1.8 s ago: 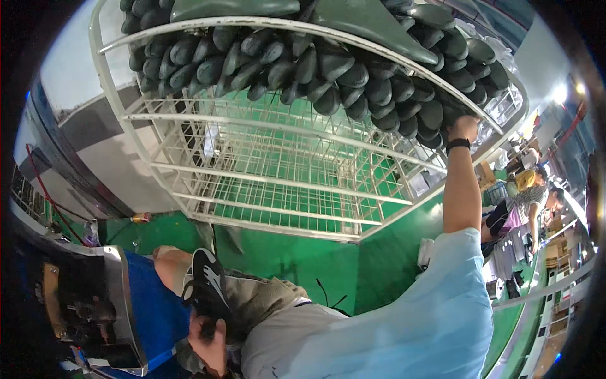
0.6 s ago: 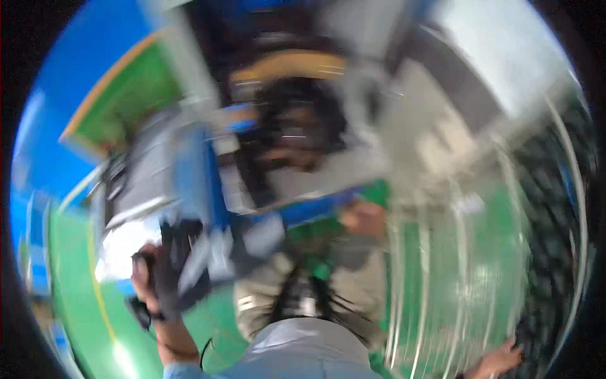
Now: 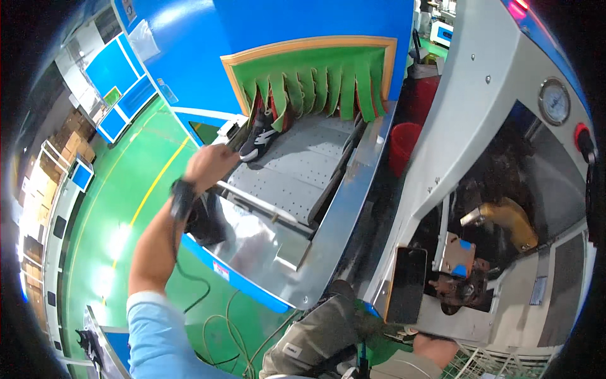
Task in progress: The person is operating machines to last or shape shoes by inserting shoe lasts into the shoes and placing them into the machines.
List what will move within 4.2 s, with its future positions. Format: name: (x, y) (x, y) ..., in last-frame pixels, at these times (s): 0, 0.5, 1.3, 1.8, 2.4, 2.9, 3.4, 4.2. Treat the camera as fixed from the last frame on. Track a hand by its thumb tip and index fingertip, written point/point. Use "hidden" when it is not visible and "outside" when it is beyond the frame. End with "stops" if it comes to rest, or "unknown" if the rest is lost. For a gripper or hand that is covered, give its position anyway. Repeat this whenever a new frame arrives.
black sneaker with white stripes: (259, 140) (273, 147) outside (523, 318) (505, 279) (493, 358) outside outside
green shoe last: hidden hidden (391, 363) (507, 272) (505, 276) (503, 279) (491, 302) hidden
left hand: (237, 160)/(222, 160) (271, 144)/(269, 159) outside/(369, 378) (442, 348)/(428, 355) (438, 317)/(439, 329) (424, 369)/(431, 358) (393, 375)/(383, 364) outside
right hand: outside (419, 376)/(426, 367) (421, 378)/(407, 366) (522, 299)/(550, 248) (511, 255)/(532, 214) (462, 366)/(503, 352) (507, 315)/(487, 296) unknown

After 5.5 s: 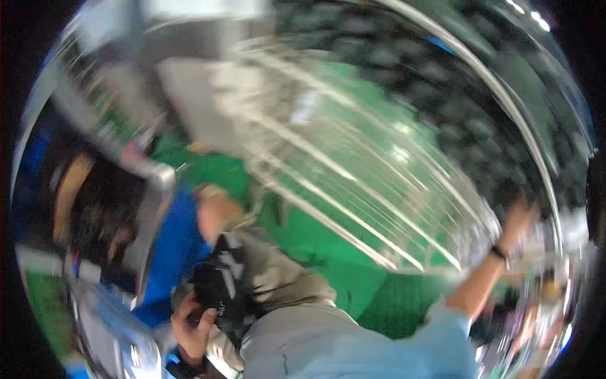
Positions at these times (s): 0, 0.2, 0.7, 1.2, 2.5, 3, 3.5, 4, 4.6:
black sneaker with white stripes: (220, 287) (148, 342) outside outside hidden hidden hidden hidden hidden
black sneaker with white stripes: (68, 296) (68, 296) (68, 296) hidden (77, 316) (140, 301) (125, 263) (68, 229) (66, 226)
left hand: (209, 311)/(194, 300) outside/(138, 372) outside outside (88, 322)/(85, 327) (167, 298)/(163, 283) (150, 306)/(165, 300) (196, 286)/(201, 288) (197, 276)/(202, 278)
right hand: (520, 204)/(529, 192) (422, 160)/(430, 145) (202, 225)/(199, 215) (189, 296)/(185, 291) (203, 220)/(196, 202) (165, 310)/(148, 264) (168, 214)/(144, 198) (85, 208)/(69, 175) (83, 191)/(58, 161)

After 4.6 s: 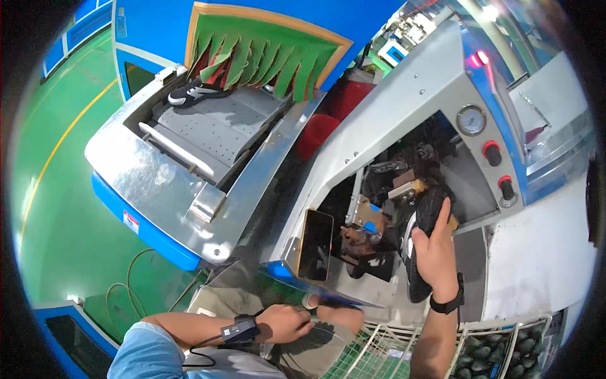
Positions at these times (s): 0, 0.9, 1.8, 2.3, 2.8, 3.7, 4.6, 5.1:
black sneaker with white stripes: (423, 242) (316, 349) (321, 346) (203, 245) (131, 143) stops
black sneaker with white stripes: (197, 93) (197, 93) (197, 93) (197, 93) (197, 93) (271, 243) (420, 281) (412, 249)
green shoe last: hidden hidden hidden hidden hidden (251, 211) (412, 252) (411, 257)
left hand: (313, 327)/(303, 324) (315, 346)/(310, 338) (318, 347)/(316, 327) (163, 200)/(178, 199) (127, 160)/(112, 153) (255, 252)/(247, 208) (348, 318)/(334, 324) (352, 272)/(354, 282)
right hand: (421, 235)/(451, 202) (394, 281)/(411, 257) unknown

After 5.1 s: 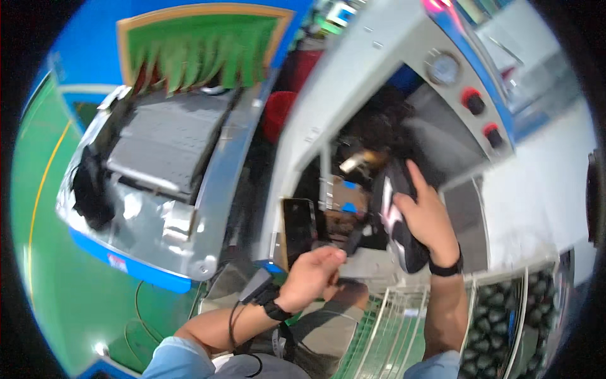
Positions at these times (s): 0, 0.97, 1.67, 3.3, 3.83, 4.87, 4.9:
black sneaker with white stripes: (92, 189) (92, 189) (92, 189) (92, 189) (79, 176) hidden hidden
black sneaker with white stripes: (400, 216) (379, 323) (310, 321) (203, 265) (100, 181) hidden hidden
green shoe last: (399, 231) (399, 238) (486, 319) hidden hidden hidden hidden
left hand: (341, 255)/(345, 263) (357, 310)/(368, 312) (303, 334)/(303, 314) (136, 264)/(140, 238) (93, 211)/(84, 209) unknown
right hand: (401, 197)/(411, 165) (377, 343)/(392, 329) (471, 351)/(488, 322) (313, 282)/(324, 265) (432, 350)/(432, 347) (310, 310)/(310, 298) (310, 311)/(311, 300)

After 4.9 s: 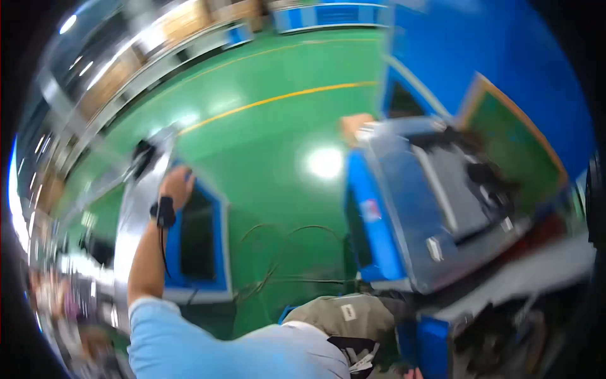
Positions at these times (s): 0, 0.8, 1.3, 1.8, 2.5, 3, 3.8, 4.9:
black sneaker with white stripes: (494, 196) (485, 190) (444, 336) outside (514, 371) (522, 370) outside outside
green shoe last: hidden hidden (455, 307) outside hidden hidden (505, 375) hidden
left hand: (192, 175)/(189, 170) (488, 199)/(483, 185) (423, 339)/(432, 328) (440, 376)/outside (409, 372)/(403, 367) outside/(399, 374) outside/(415, 375) outside
right hand: (412, 375)/(415, 371) outside (435, 352)/(473, 347) outside (524, 352)/(544, 343) unknown

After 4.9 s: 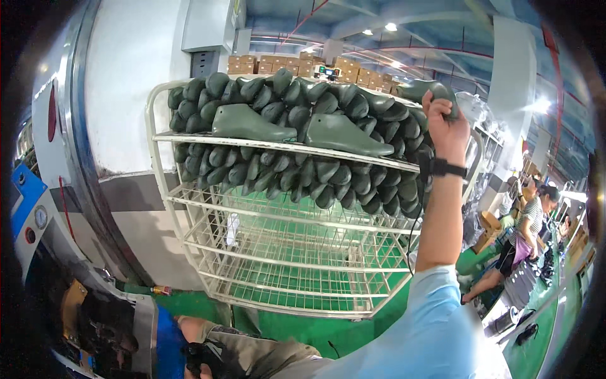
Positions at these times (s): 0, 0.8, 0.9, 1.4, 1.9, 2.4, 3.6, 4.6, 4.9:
black sneaker with white stripes: (201, 360) (216, 361) (216, 362) outside hidden hidden hidden hidden hidden
black sneaker with white stripes: hidden hidden hidden hidden hidden hidden (192, 353) (100, 300) (95, 292)
green shoe last: (431, 95) (391, 96) (400, 96) (400, 96) hidden hidden hidden hidden hidden
green shoe last: hidden hidden hidden hidden hidden hidden (176, 366) (98, 336) (76, 322)
left hand: (204, 364)/(191, 362) (211, 366)/(202, 365) (212, 367)/(202, 365) outside unknown
right hand: (449, 100)/(432, 90) (407, 104)/(408, 107) (409, 110)/(408, 110) (402, 123)/(406, 115) (226, 306)/(224, 301) (223, 348)/(217, 348) (179, 349)/(183, 357) (83, 311)/(66, 290) (78, 307)/(55, 279)

